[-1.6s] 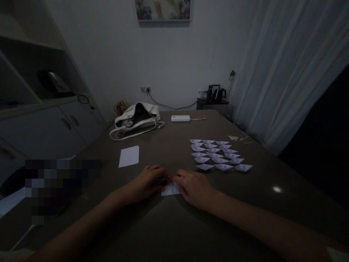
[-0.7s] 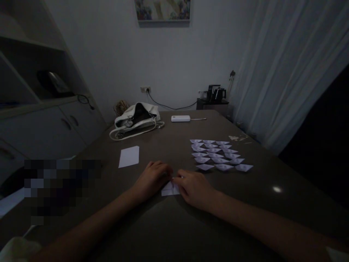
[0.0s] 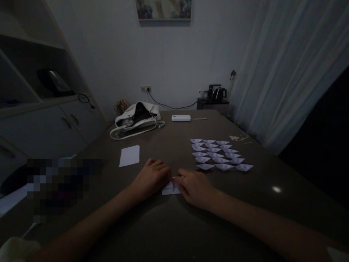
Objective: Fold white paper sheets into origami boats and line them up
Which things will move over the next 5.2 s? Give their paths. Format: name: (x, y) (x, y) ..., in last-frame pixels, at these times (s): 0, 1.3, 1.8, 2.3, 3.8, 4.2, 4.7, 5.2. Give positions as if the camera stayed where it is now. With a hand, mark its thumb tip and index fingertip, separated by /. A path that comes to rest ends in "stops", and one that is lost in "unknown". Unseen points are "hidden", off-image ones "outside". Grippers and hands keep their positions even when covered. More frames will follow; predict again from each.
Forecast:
left hand: (169, 177)/(168, 178) (164, 183)/(165, 185) (168, 179)/(166, 181) (169, 185)/(167, 185) (171, 190)/(172, 188) (169, 190)/(170, 189) (169, 190)/(171, 189) (168, 191)/(172, 193)
right hand: (181, 185)/(175, 184) (181, 185)/(175, 184) (181, 184)/(175, 184) (181, 183)/(176, 182) (180, 188)/(177, 190) (177, 190)/(177, 194) stops

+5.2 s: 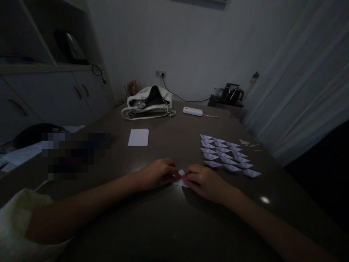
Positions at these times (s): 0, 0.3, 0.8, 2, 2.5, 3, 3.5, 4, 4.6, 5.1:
right hand: (186, 181)/(183, 184) (188, 181)/(183, 184) (186, 168)/(186, 169) (189, 178)/(193, 177) (193, 180)/(196, 181) (185, 169)/(187, 170) (191, 179)/(193, 179) (194, 180)/(194, 181) (188, 186)/(186, 181) (188, 181)/(185, 181)

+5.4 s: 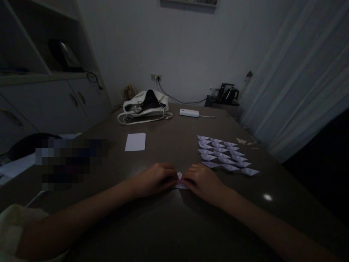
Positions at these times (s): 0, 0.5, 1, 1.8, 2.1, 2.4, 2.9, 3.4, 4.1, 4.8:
left hand: (175, 182)/(177, 184) (175, 178)/(177, 180) (175, 179)/(177, 183) (169, 180)/(169, 176) (172, 177)/(170, 175) (180, 181)/(175, 173) (168, 176)/(169, 172) (176, 180)/(174, 177) (177, 179)/(175, 177) (171, 185)/(172, 184)
right hand: (182, 181)/(183, 182) (183, 179)/(183, 181) (181, 181)/(182, 181) (190, 183)/(190, 178) (191, 183)/(192, 179) (191, 183)/(193, 179) (191, 184)/(193, 180) (192, 183)/(192, 178) (187, 182)/(186, 180) (186, 185)/(187, 185)

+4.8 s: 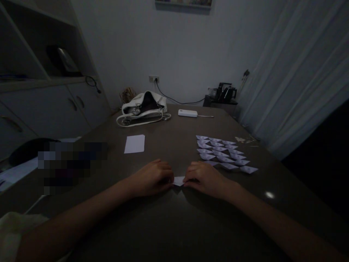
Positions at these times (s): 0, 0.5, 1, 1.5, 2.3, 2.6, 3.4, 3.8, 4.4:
left hand: (171, 185)/(172, 185) (174, 180)/(173, 179) (174, 178)/(171, 180) (173, 177)/(171, 179) (171, 177)/(176, 180) (172, 178)/(176, 182) (165, 180)/(167, 183) (162, 180)/(164, 184) (174, 181)/(174, 182)
right hand: (186, 185)/(186, 185) (186, 179)/(184, 178) (184, 177)/(183, 179) (184, 177)/(183, 178) (185, 176)/(183, 176) (185, 176)/(179, 181) (194, 174)/(186, 181) (198, 174)/(190, 180) (195, 177)/(189, 180)

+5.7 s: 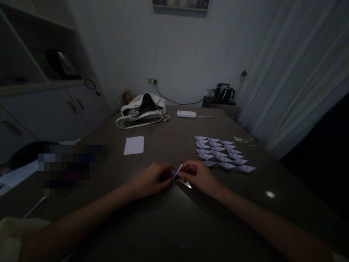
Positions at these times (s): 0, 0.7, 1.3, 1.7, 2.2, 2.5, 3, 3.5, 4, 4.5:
folded white paper sheet: (178, 172) (178, 173) (178, 172) (179, 173) (182, 176) (183, 179) (177, 172) (177, 168) (178, 171) (178, 174)
left hand: (174, 179)/(178, 175) (178, 179)/(180, 174) (178, 176)/(179, 172) (177, 177)/(179, 170) (176, 180)/(181, 172) (178, 182)/(184, 174) (177, 176)/(178, 173) (176, 170)/(175, 171) (178, 168)/(173, 176) (176, 173)/(176, 167)
right hand: (177, 175)/(179, 174) (175, 176)/(181, 175) (176, 174)/(180, 173) (179, 173)/(182, 170) (178, 176)/(182, 164) (178, 180)/(179, 167) (179, 171)/(182, 165) (179, 173)/(177, 167) (180, 169)/(177, 171) (178, 171)/(176, 173)

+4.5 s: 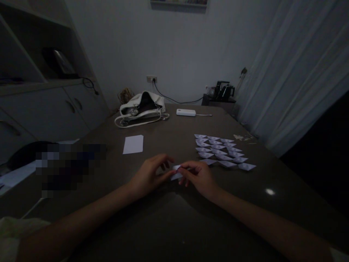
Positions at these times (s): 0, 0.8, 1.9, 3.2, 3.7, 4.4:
folded white paper sheet: (177, 172) (178, 175) (178, 172) (181, 171) (176, 178) (176, 180)
left hand: (175, 172)/(175, 166) (175, 175)/(176, 174) (178, 170)/(177, 172) (178, 174)/(176, 174) (179, 174)/(174, 175) (181, 176)/(173, 179)
right hand: (177, 170)/(176, 172) (178, 173)/(181, 175) (179, 169)/(178, 168) (185, 166)/(185, 168) (178, 175)/(180, 172) (177, 177)/(179, 178)

